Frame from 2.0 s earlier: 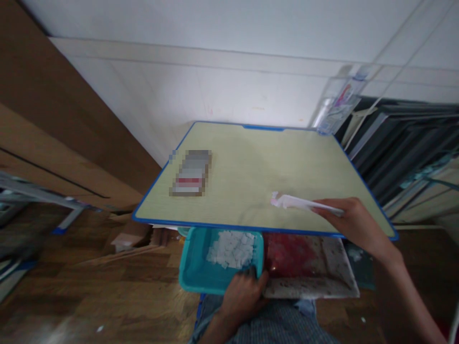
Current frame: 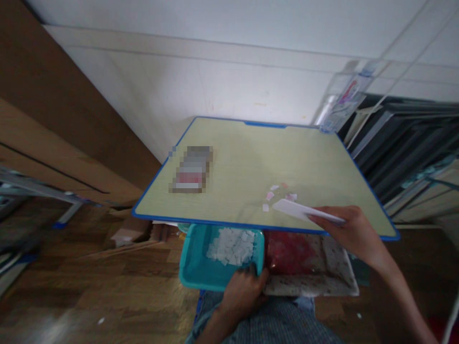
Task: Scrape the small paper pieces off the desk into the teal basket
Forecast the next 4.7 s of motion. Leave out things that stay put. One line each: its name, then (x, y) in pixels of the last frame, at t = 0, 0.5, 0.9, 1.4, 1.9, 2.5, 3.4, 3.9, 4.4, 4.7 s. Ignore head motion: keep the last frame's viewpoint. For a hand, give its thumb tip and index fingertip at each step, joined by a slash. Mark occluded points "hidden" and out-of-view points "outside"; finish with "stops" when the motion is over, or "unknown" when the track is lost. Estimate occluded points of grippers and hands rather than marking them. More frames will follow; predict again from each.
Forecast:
white flat scraper card: (307, 211) (289, 218) (266, 223) (302, 198) (290, 202) (254, 202) (252, 204) (261, 204) (275, 207) (322, 193)
small white paper piece: (265, 207) (253, 215) hidden hidden hidden hidden hidden hidden hidden hidden
small white paper piece: (270, 195) (270, 195) (270, 195) (270, 195) (257, 201) (229, 206) (223, 217) hidden hidden hidden
right hand: (313, 217)/(305, 215) (293, 224)/(282, 224) (273, 227)/(261, 227) (310, 208)/(303, 206) (297, 206)/(289, 202) (263, 202)/(252, 204) (258, 210)/(250, 210) (267, 207)/(259, 207) (283, 211)/(279, 214) (328, 200)/(324, 198)

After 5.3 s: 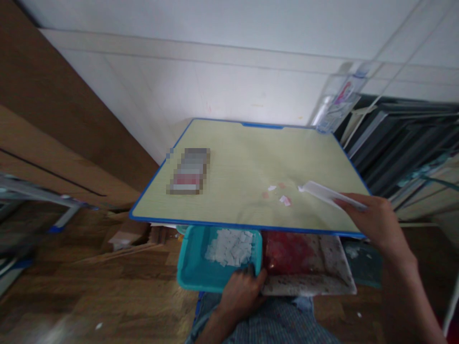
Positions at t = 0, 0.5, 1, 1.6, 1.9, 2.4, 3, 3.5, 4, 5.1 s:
white flat scraper card: (333, 196) (309, 214) (272, 208) (264, 214) (264, 215) (306, 185) (286, 180) (236, 200) (241, 209) (286, 184)
small white paper piece: (272, 187) (272, 187) (272, 187) (272, 187) (272, 187) (272, 187) (265, 186) (218, 210) (224, 223) hidden
small white paper piece: (301, 189) (272, 212) (239, 212) (228, 226) (228, 226) hidden hidden hidden hidden hidden
right hand: (336, 204)/(332, 201) (317, 222)/(308, 222) (279, 214)/(274, 217) (270, 219)/(261, 221) (268, 220)/(261, 224) (310, 192)/(308, 190) (293, 182)/(287, 184) (245, 198)/(242, 203) (247, 212)/(244, 216) (291, 189)/(286, 187)

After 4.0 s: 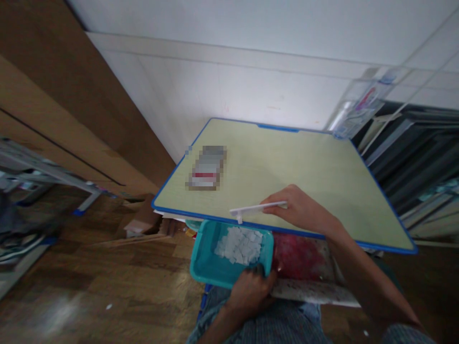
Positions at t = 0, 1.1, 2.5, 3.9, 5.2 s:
white flat scraper card: (258, 207) (304, 187) (325, 211) (270, 207) (296, 209)
small white paper piece: (297, 202) (297, 202) (292, 210) (239, 218) hidden
right hand: (264, 210)/(260, 214) (309, 192)/(303, 190) (334, 215)/(317, 211) (277, 210)/(268, 211) (304, 217)/(296, 216)

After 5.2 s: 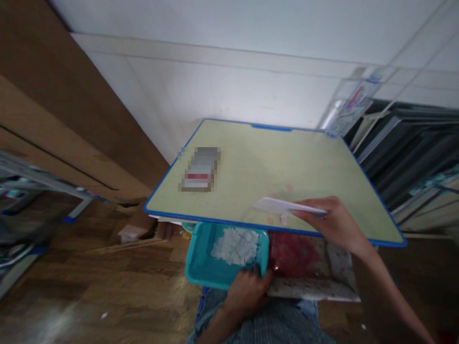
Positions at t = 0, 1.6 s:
white flat scraper card: (289, 207) (287, 169)
small pinkish-white paper piece: (283, 219) (266, 172)
right hand: (297, 216)/(289, 215) (294, 171)/(292, 165)

